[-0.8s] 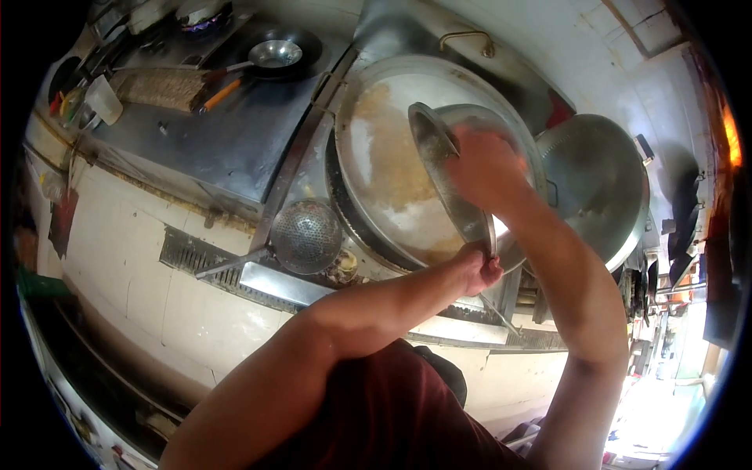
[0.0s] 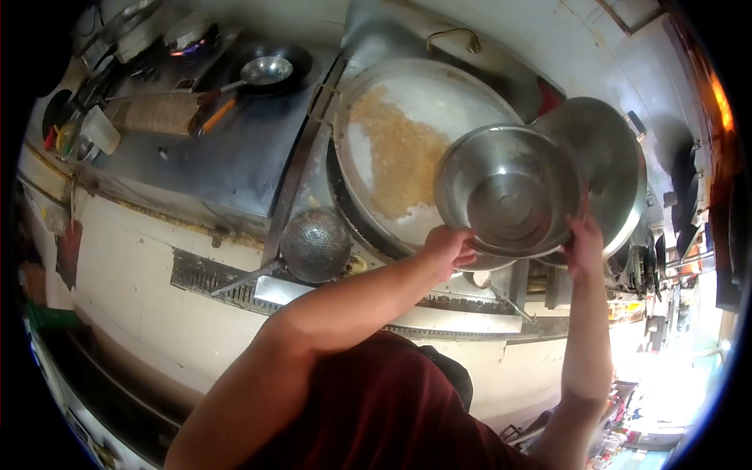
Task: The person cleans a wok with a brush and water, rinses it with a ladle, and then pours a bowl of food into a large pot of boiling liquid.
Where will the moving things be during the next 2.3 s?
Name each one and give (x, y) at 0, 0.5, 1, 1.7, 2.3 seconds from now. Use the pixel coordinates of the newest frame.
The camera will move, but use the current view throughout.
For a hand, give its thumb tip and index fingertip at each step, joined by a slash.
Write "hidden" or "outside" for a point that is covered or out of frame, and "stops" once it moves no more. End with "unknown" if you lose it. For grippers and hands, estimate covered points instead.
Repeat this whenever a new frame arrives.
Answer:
stainless steel mixing bowl: (510, 192) (551, 296) (568, 328) (571, 318) (559, 321)
left hand: (470, 231)/(471, 235) (513, 320)/(503, 313) (410, 349)/(404, 348) (366, 357)/(359, 357) (333, 372)/(328, 368)
right hand: (567, 217)/(567, 215) (552, 352)/(551, 339) (554, 361)/(553, 357) (563, 351)/(561, 348) (562, 353)/(561, 351)

